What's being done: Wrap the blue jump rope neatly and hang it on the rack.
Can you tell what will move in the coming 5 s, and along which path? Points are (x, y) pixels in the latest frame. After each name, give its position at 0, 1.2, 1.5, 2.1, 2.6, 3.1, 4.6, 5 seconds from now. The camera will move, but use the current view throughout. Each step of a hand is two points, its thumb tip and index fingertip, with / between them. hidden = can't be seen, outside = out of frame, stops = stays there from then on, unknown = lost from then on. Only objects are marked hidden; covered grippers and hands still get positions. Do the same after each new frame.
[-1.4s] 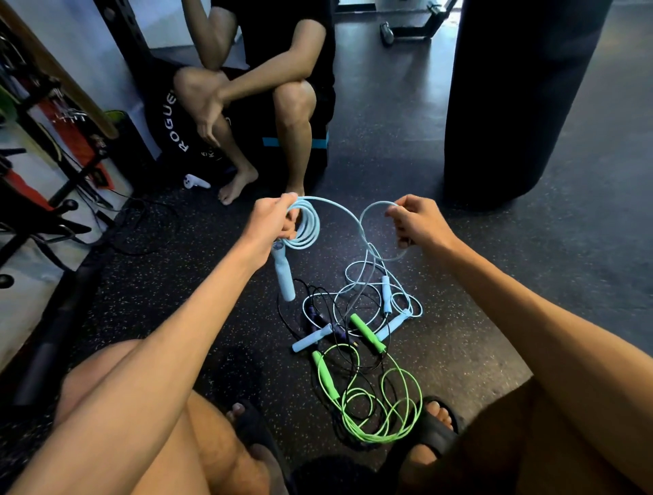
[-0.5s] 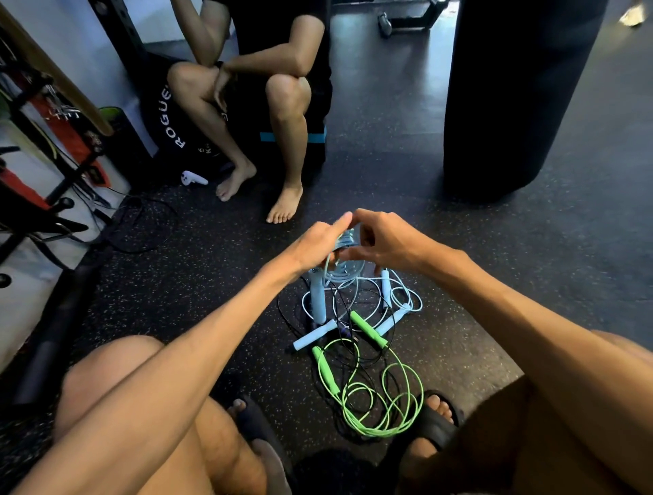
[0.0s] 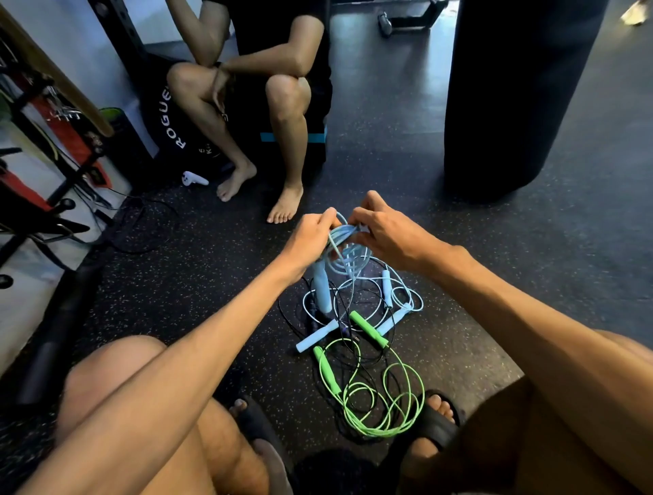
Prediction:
light blue jump rope: (344, 250) (349, 252) (350, 246) (345, 244) (346, 226) (288, 202) (296, 221) (337, 240)
left hand: (335, 211)/(342, 239) (355, 237)/(351, 239) (349, 232)/(354, 218) (348, 219)/(354, 234) (335, 196)/(333, 212) (285, 180)/(300, 198) (288, 185)/(293, 196) (342, 219)/(340, 241)
right hand: (349, 237)/(353, 229) (352, 231)/(363, 225) (355, 226)/(357, 224) (349, 230)/(359, 222) (372, 212)/(374, 220) (351, 263)/(356, 266) (349, 268)/(356, 273) (355, 220)/(353, 225)

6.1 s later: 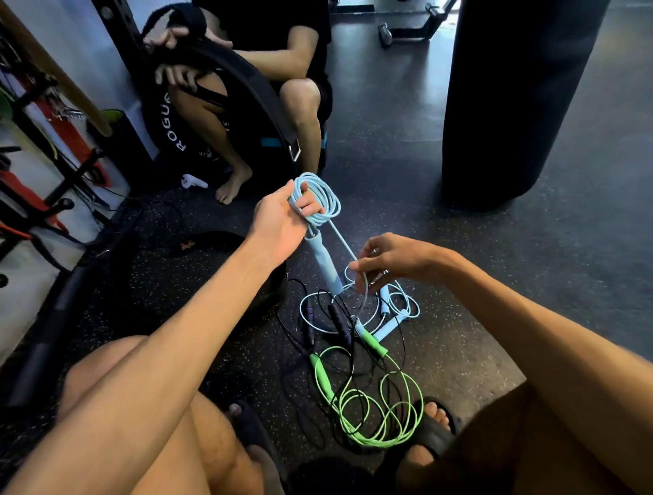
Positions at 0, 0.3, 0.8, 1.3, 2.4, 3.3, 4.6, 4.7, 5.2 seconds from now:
light blue jump rope: (316, 206) (307, 211) (331, 233) (332, 261) (329, 222) (331, 221) (332, 214) (332, 229) (292, 283)
black jump rope: (337, 327) (337, 327) (337, 327) (337, 327) (365, 328) (376, 341) stops
left hand: (297, 184)/(304, 191) (294, 187)/(303, 195) (340, 229)/(332, 246) (339, 228)/(330, 245) (314, 193)/(318, 209) (323, 190)/(320, 208) (337, 218)/(328, 223) (337, 226)/(327, 235) (293, 245)/(282, 270)
right hand: (351, 269)/(359, 271) (349, 279)/(355, 280) (345, 234)/(349, 245) (366, 254)/(362, 262) (360, 271)/(357, 266) (340, 266)/(342, 254) (340, 264)/(346, 243) (345, 264)/(347, 243) (302, 290)/(297, 246)

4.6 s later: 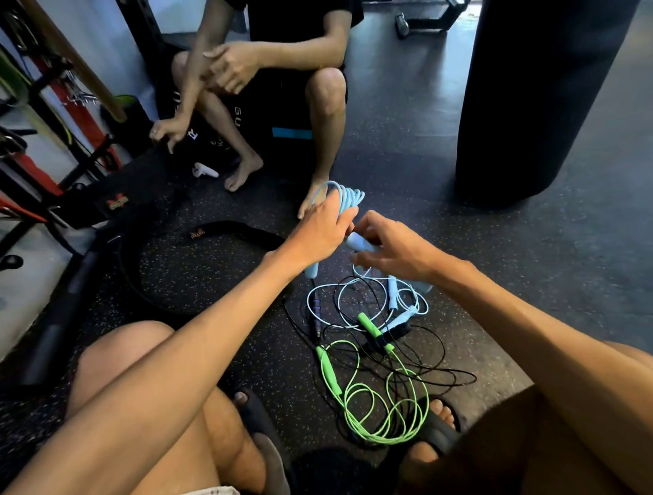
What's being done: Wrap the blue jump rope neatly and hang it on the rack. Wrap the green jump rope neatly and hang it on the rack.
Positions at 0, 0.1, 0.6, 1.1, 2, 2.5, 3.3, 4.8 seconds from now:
light blue jump rope: (347, 206) (346, 222) (289, 287) (180, 297) (82, 230) (22, 244) outside hidden
green jump rope: (374, 393) (374, 393) (374, 393) (374, 393) (374, 393) hidden hidden (303, 366)
left hand: (351, 210)/(343, 215) (351, 219)/(341, 227) (306, 236)/(295, 261) (232, 245)/(223, 261) (94, 246)/(82, 235) (16, 257)/(7, 250) outside (303, 350)/(297, 348)
right hand: (354, 258)/(360, 237) (358, 257)/(361, 236) (314, 282)/(310, 238) (252, 271)/(247, 245) (116, 239)/(113, 228) (46, 247)/(41, 240) (32, 277)/(20, 269) (305, 336)/(308, 342)

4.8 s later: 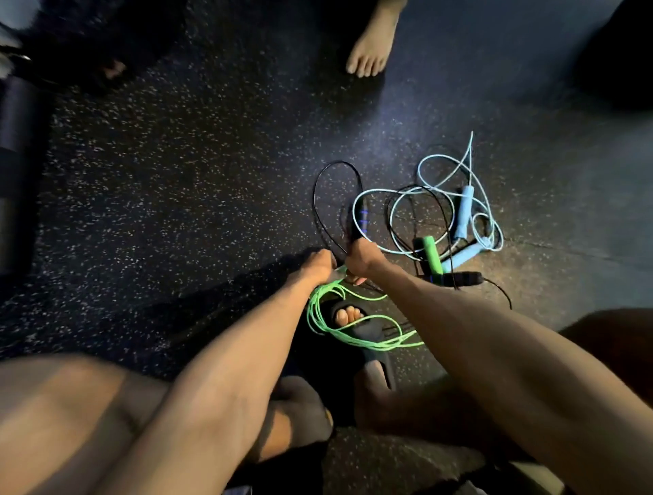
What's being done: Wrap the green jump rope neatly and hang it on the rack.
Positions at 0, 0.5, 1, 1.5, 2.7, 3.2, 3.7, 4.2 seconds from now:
green jump rope: (352, 311) (349, 296) (372, 225) (423, 208) (470, 221) (484, 117) (452, 204) (441, 208)
left hand: (343, 276)/(334, 271) (332, 266)/(332, 271) (338, 193)/(335, 160) (414, 142)/(395, 164) (577, 167)/(563, 190) (467, 17)/(492, 56) (585, 95)/(563, 146) outside
right hand: (349, 262)/(350, 267) (339, 272)/(340, 280) (356, 222)/(375, 206) (498, 164)/(490, 177) outside/(645, 191) outside outside (608, 160)/(632, 126)

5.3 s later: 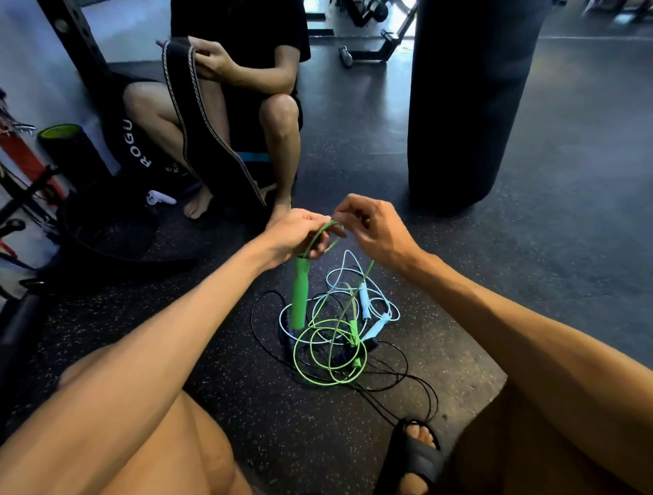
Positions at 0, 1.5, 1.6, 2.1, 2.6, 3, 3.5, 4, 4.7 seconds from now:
green jump rope: (324, 286) (329, 258) (329, 253) (322, 239) (313, 254) (332, 256) (321, 229) (301, 236) (340, 247)
left hand: (330, 221)/(342, 237) (335, 218)/(345, 240) (335, 217)/(345, 236) (296, 195)/(310, 196) (317, 211)/(326, 226) (343, 232)/(351, 254) (303, 192)/(317, 199) (301, 199)/(311, 207) (342, 216)/(350, 243)
right hand: (338, 215)/(340, 222) (349, 209)/(353, 216) (349, 207)/(358, 215) (351, 258)/(355, 268) (333, 239)/(334, 249) (343, 216)/(353, 220) (352, 250)/(355, 253) (333, 245)/(335, 257) (348, 211)/(357, 218)

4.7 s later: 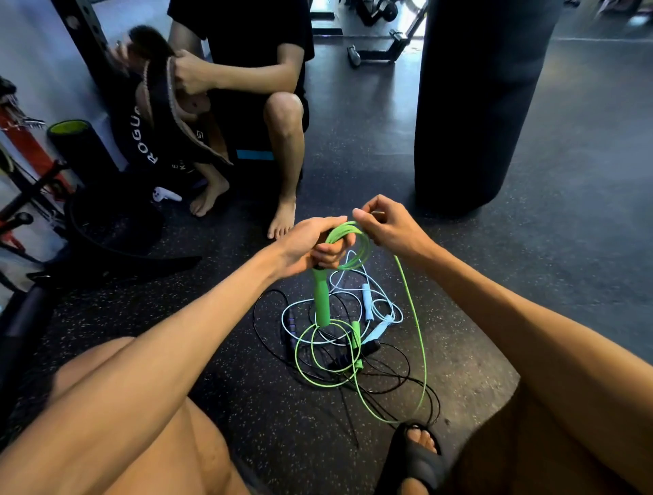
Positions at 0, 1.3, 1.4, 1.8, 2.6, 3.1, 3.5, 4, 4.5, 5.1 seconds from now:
green jump rope: (344, 248) (330, 249) (334, 249) (343, 247) (312, 224) (317, 234) (333, 244) (349, 262) (350, 236) (296, 218)
left hand: (347, 217)/(354, 244) (333, 217)/(342, 229) (338, 219)/(349, 235) (352, 218)/(354, 236) (297, 192)/(317, 200) (326, 207)/(332, 219) (346, 220)/(348, 241) (357, 211)/(355, 270) (344, 205)/(349, 225) (289, 191)/(296, 197)
right hand: (353, 212)/(362, 218) (351, 218)/(352, 228) (350, 217)/(355, 224) (359, 209)/(372, 217) (349, 262)/(354, 264) (338, 246)/(340, 250) (353, 222)/(358, 215) (358, 212)/(364, 226) (358, 228)/(355, 239) (341, 274)/(348, 281)

